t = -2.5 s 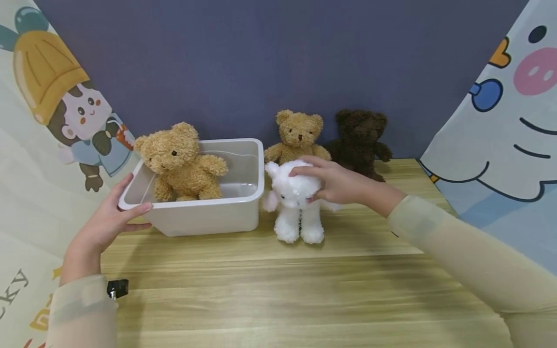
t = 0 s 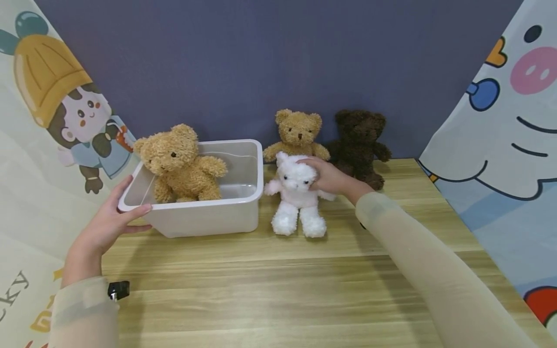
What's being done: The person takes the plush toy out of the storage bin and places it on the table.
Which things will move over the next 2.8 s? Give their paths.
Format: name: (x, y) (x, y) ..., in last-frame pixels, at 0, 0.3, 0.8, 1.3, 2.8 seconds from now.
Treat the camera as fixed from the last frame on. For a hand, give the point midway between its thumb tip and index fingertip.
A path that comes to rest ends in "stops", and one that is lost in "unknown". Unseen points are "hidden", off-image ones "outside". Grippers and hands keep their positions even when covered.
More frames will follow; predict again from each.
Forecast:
right hand: (304, 176) (304, 176) (305, 174) (305, 165) (219, 122)

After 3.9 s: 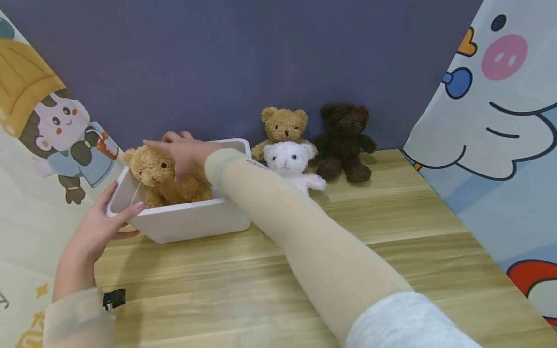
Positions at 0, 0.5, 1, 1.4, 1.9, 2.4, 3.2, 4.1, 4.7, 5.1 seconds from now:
tan teddy bear: (171, 180) (173, 184) (180, 187) (176, 190) (174, 187) (172, 187) (157, 156) (179, 132) (236, 150) (251, 159)
right hand: (157, 163) (169, 171) (171, 175) (162, 182) (163, 180) (161, 180) (144, 133) (203, 131) (278, 157) (290, 163)

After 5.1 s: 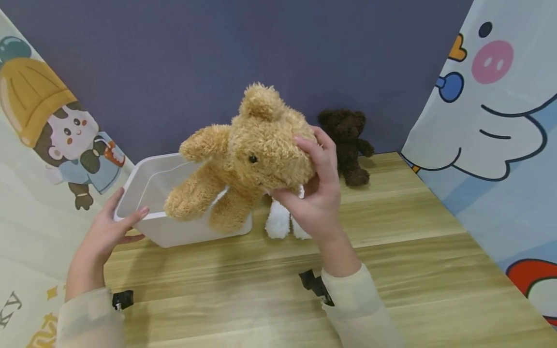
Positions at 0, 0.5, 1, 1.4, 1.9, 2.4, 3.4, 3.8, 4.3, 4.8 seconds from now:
tan teddy bear: (245, 162) (293, 162) (325, 172) (351, 176) (358, 180) (360, 183) (352, 184) stops
right hand: (282, 165) (326, 162) (354, 171) (373, 174) (372, 168) (374, 164) (364, 167) (370, 162) (361, 156) (360, 153)

